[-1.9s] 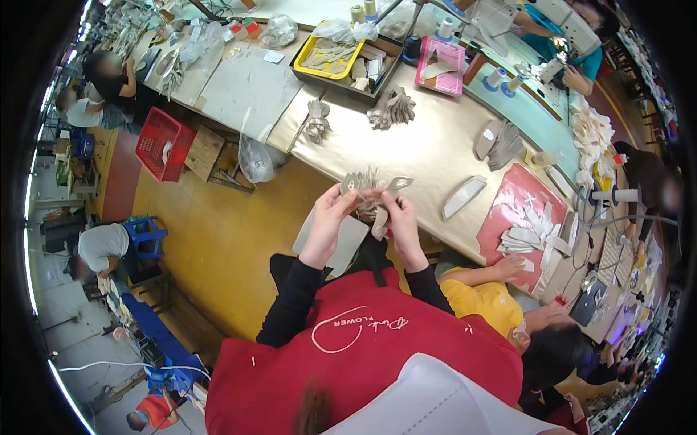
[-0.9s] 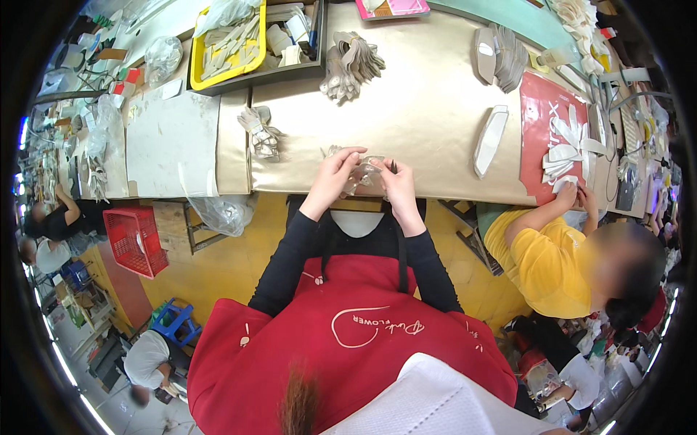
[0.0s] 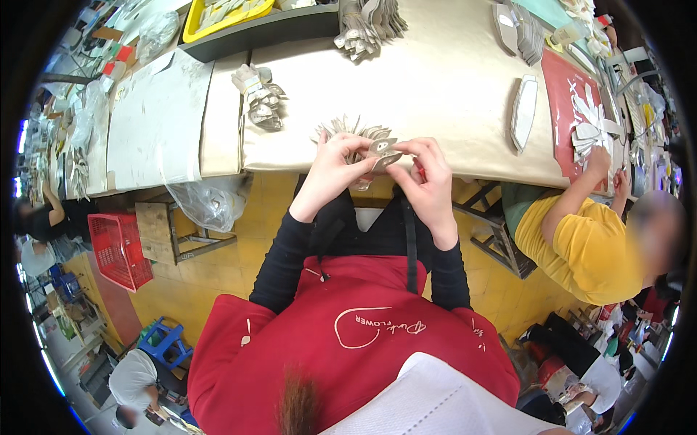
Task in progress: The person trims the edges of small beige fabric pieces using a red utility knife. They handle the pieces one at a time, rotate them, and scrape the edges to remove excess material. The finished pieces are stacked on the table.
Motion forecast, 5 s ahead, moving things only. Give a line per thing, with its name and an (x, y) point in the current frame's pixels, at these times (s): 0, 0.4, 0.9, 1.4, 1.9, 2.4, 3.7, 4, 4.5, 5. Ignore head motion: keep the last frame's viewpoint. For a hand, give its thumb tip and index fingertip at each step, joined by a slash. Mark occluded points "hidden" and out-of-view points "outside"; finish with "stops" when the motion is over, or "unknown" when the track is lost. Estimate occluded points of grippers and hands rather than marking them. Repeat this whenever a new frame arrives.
red thread snips with black blades: (419, 171) (416, 179) (399, 181) (402, 171) (403, 184) (404, 196) (395, 195) (393, 202) (394, 178) (387, 167)
left hand: (376, 160)/(374, 151) (376, 162)/(380, 149) (376, 188)/(381, 157) (375, 185)/(379, 155) (374, 181)/(377, 153) (374, 181)/(378, 155) (366, 155)/(367, 159) stops
right hand: (395, 164)/(397, 145) (399, 174)/(408, 156) (389, 179)/(386, 156) (388, 177)/(380, 157) (386, 174)/(382, 157) (392, 178)/(386, 161) (397, 171)/(382, 161) (386, 184)/(372, 176) (382, 175)/(377, 156) (384, 174)/(378, 163)

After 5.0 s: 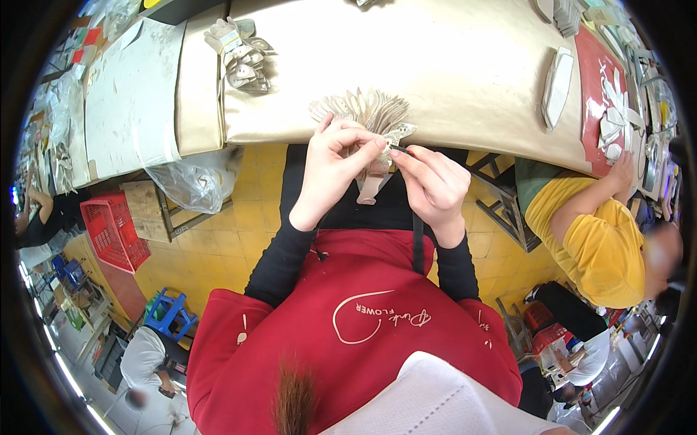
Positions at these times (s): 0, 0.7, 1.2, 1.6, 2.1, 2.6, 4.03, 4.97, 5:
bundle of beige fabric straps: (366, 128) (366, 130) (366, 130) (366, 129) (367, 130) (371, 129) (382, 134) (379, 139) (379, 139)
red thread snips with black blades: (407, 156) (415, 169) (416, 170) (415, 171) (412, 161) (408, 178) hidden (424, 163) (426, 164)
left hand: (380, 145)/(379, 146) (381, 148)/(380, 147) (381, 149)/(379, 148) (380, 150)/(379, 148) (378, 145)/(380, 151) (394, 131)/(393, 140) (395, 138)/(393, 142) (384, 139)/(388, 145) (384, 141)/(388, 147)
right hand: (403, 163)/(397, 151) (404, 166)/(406, 143) (403, 166)/(405, 145) (402, 164)/(404, 144) (398, 167)/(389, 149) (407, 147)/(410, 122) (410, 168)/(413, 158) (407, 172)/(402, 147) (408, 173)/(402, 149)

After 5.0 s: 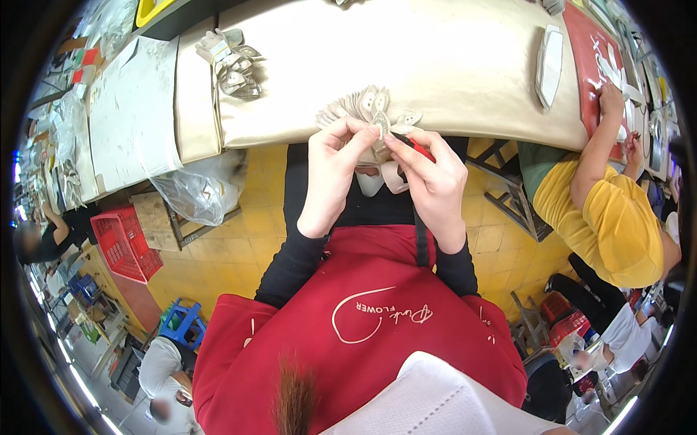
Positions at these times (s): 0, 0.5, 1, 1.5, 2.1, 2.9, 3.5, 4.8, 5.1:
red thread snips with black blades: (417, 148) (458, 117) hidden hidden (423, 137) (416, 149) hidden hidden hidden
left hand: (372, 127)/(377, 133) (380, 126)/(382, 133) (384, 127)/(387, 129) (388, 132)/(391, 136) (386, 132)/(389, 137) (382, 129)/(384, 129) (382, 128)/(385, 128) (390, 125)/(390, 130) (393, 122)/(394, 127)
right hand: (401, 159)/(390, 134) (453, 112)/(458, 95) (410, 147)/(402, 123) (414, 144)/(407, 126) (409, 149)/(399, 123) (410, 147)/(402, 121) (410, 135)/(405, 122) (406, 137)/(407, 120) (433, 127)/(438, 112)

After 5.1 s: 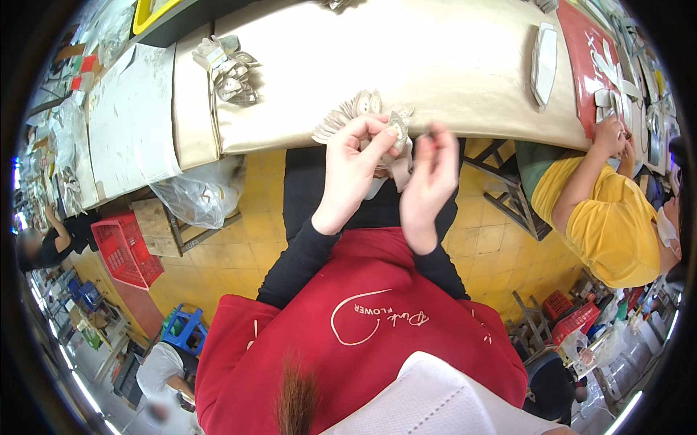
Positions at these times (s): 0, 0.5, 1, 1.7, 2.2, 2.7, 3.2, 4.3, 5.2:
bundle of beige fabric straps: (365, 128) (364, 131) (365, 131) (366, 132) (366, 131) (366, 131) (368, 132) (368, 132) (385, 113)
red thread snips with black blades: hidden (414, 157) (426, 152) (440, 147) (425, 158) (424, 159) (428, 158) (427, 161) (478, 157)
left hand: (390, 129)/(390, 134) (377, 135)/(381, 134) (381, 136)/(383, 135) (377, 137)/(381, 138) (376, 139)/(385, 138) (380, 141)/(384, 146) (384, 147)/(386, 155) (382, 145)/(386, 153) (400, 147)/(401, 127)
right hand: (430, 133)/(433, 118) (401, 150)/(400, 129) (406, 142)/(402, 125) (422, 139)/(430, 115) (397, 151)/(395, 151) (397, 150)/(395, 153) (407, 145)/(399, 148) (404, 149)/(399, 154) (464, 133)/(454, 126)

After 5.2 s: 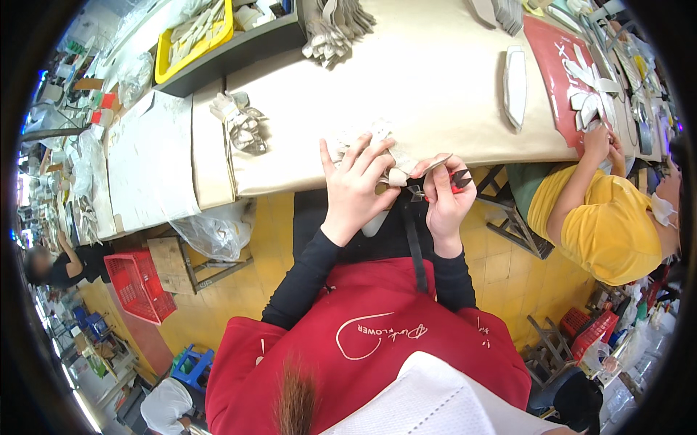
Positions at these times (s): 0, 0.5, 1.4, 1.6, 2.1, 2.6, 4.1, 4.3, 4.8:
bundle of beige fabric straps: (374, 156) (399, 138) (411, 133) (402, 135) (398, 130) (392, 131) (382, 143) (386, 143) (393, 151)
red thread snips with black blades: (455, 183) (471, 150) (488, 160) (493, 162) (456, 166) (438, 167) (443, 166) (441, 171) (446, 177)
left hand: (391, 185)/(389, 166) (393, 175)/(405, 162) (410, 169)/(414, 163) (407, 170)/(413, 164) (403, 167)/(405, 160) (400, 170)/(406, 165) (390, 185)/(408, 173) (379, 162)/(404, 168) (401, 145)/(395, 122)
right hand: (440, 164)/(432, 159) (464, 127)/(453, 128) (480, 136)/(471, 133) (485, 138)/(477, 136) (439, 153)/(435, 141) (414, 158)/(415, 162) (421, 151)/(417, 159) (416, 155)/(417, 155) (417, 171)/(415, 165)

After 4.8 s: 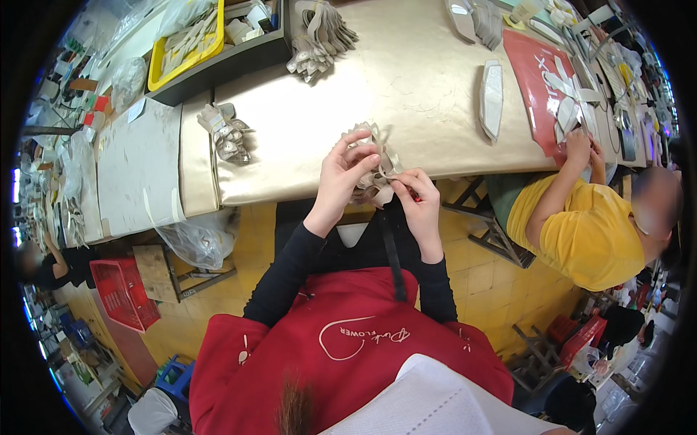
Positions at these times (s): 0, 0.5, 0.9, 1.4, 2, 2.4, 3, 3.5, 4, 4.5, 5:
red thread snips with black blades: (421, 187) (427, 193) (426, 188) (429, 201) (407, 212) (408, 213) (425, 206) (395, 204) (392, 198) (398, 180) hidden
left hand: (377, 157)/(372, 135) (375, 164)/(372, 155) (386, 188)/(385, 172) (378, 208)/(386, 186) (369, 211)/(390, 194) (371, 210)/(392, 194) (367, 189)/(359, 174) (359, 197)/(357, 177) (356, 195)/(353, 171) (358, 198)/(358, 176) (363, 202)/(363, 180)
right hand: (393, 182)/(392, 176) (406, 175)/(403, 167) (404, 172)/(397, 178) (415, 193)/(427, 164) (393, 221)/(383, 202) (396, 219)/(383, 204) (412, 206)/(424, 181) (378, 202)/(380, 178) (375, 197)/(376, 173) (386, 196)/(378, 172) (384, 207)/(376, 182)

